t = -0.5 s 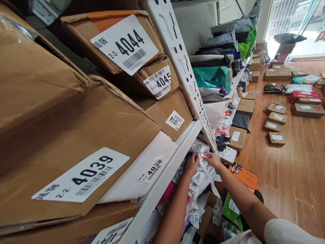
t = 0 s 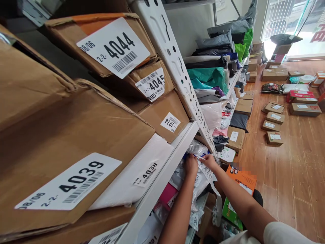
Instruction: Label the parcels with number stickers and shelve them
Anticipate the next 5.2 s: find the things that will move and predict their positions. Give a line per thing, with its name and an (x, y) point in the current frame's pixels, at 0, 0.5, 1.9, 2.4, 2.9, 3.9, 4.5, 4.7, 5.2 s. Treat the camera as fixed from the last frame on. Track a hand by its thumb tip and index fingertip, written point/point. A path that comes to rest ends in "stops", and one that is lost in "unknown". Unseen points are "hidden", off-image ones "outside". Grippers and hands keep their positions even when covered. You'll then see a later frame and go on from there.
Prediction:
strip of number stickers: (208, 174) hidden (198, 164) (198, 162) (197, 163) (221, 179) (245, 188) (245, 193) (249, 230)

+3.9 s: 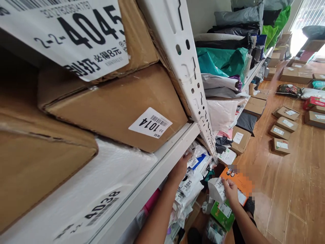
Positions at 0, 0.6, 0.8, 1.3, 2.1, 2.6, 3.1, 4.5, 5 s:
strip of number stickers: (217, 190) (244, 207) (244, 217) outside (213, 201) (212, 197) (215, 189) stops
left hand: (186, 157)/(192, 154) (194, 162)/(196, 150) (218, 189)/(218, 187) outside (192, 185)/(194, 179) (199, 185)/(201, 177) (198, 180)/(200, 176) (195, 185)/(200, 183) (202, 174)/(202, 173)
right hand: (223, 177)/(228, 188) (246, 196)/(250, 207) (248, 213)/(246, 220) outside (204, 195)/(206, 195) (208, 195)/(208, 192) (210, 190)/(208, 186) (210, 186)/(209, 184) (209, 184)/(209, 183)

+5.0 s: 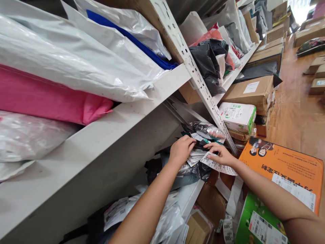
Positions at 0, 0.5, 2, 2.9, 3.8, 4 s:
strip of number stickers: (218, 165) (213, 176) (207, 168) (207, 167) (211, 175) (208, 179)
left hand: (193, 143)/(195, 143) (190, 147)/(189, 148) (190, 158)/(193, 153) (189, 153)/(188, 159) (190, 158)/(194, 157) (189, 159)/(193, 151)
right hand: (206, 158)/(209, 158) (201, 175)/(204, 174) (199, 162)/(200, 163) (198, 154)/(198, 159) (199, 159)/(204, 161) (197, 161)/(203, 164)

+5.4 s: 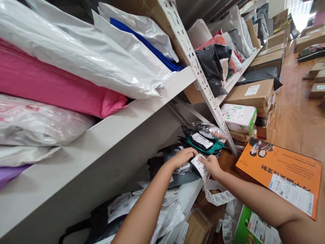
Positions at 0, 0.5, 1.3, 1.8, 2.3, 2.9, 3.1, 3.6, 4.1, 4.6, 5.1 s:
strip of number stickers: (205, 176) (210, 175) (216, 180) (221, 174) (211, 174) (222, 170) (231, 166) (223, 163) (219, 166) (217, 173) (220, 171)
left hand: (196, 155)/(197, 158) (198, 154)/(197, 155) (196, 154)/(193, 151) (198, 156)/(204, 155) (202, 153)/(201, 153) (203, 152)/(202, 151) (202, 153)/(199, 149) (199, 157)/(205, 155) (201, 155)/(205, 158) (205, 151)/(203, 152) (203, 151)/(203, 150)
right hand: (195, 158)/(199, 163) (197, 156)/(201, 160) (206, 171)/(209, 171) (208, 163)/(208, 165) (203, 153)/(206, 156) (212, 164)/(216, 163) (222, 161)/(223, 162) (216, 155)/(214, 156) (206, 152)/(210, 156) (204, 150)/(209, 155) (207, 156)/(215, 158)

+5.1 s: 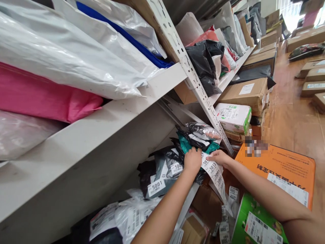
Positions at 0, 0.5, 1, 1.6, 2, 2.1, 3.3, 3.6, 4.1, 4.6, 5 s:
strip of number stickers: (215, 174) (228, 166) (213, 159) (213, 160) (217, 160) (220, 160) (214, 152) (213, 148) (217, 151) stops
left hand: (198, 154)/(198, 153) (198, 155)/(193, 151) (200, 150)/(201, 153) (201, 148)/(199, 148) (200, 149)/(199, 149) (201, 150)/(200, 150) (203, 134)/(202, 136) stops
right hand: (202, 159)/(210, 160) (219, 159)/(220, 160) (205, 145)/(206, 148) (201, 148)/(209, 153) (206, 158)/(213, 158) (212, 160)/(214, 161) (205, 136)/(211, 142) (207, 135)/(215, 143) (211, 138)/(215, 144) (210, 139)/(216, 144) (210, 140)/(218, 144)

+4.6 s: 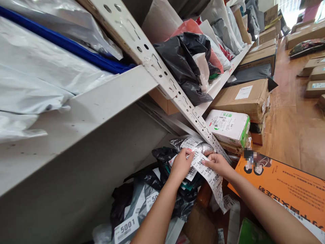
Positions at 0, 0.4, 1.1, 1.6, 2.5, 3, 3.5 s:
strip of number stickers: (211, 175) (211, 176) (213, 175) (219, 184) (235, 211) (257, 226) outside
left hand: (193, 152)/(191, 157) (192, 152)/(191, 156) (193, 153)/(191, 157) (193, 152)/(191, 156) (219, 205)/(222, 181) (248, 199)/(250, 201) (230, 242)/outside
right hand: (200, 162)/(209, 165) (200, 162)/(212, 165) (204, 166)/(211, 168) (209, 176)/(222, 177) (226, 192)/(232, 197) (250, 208)/(258, 199) (233, 234)/(234, 234)

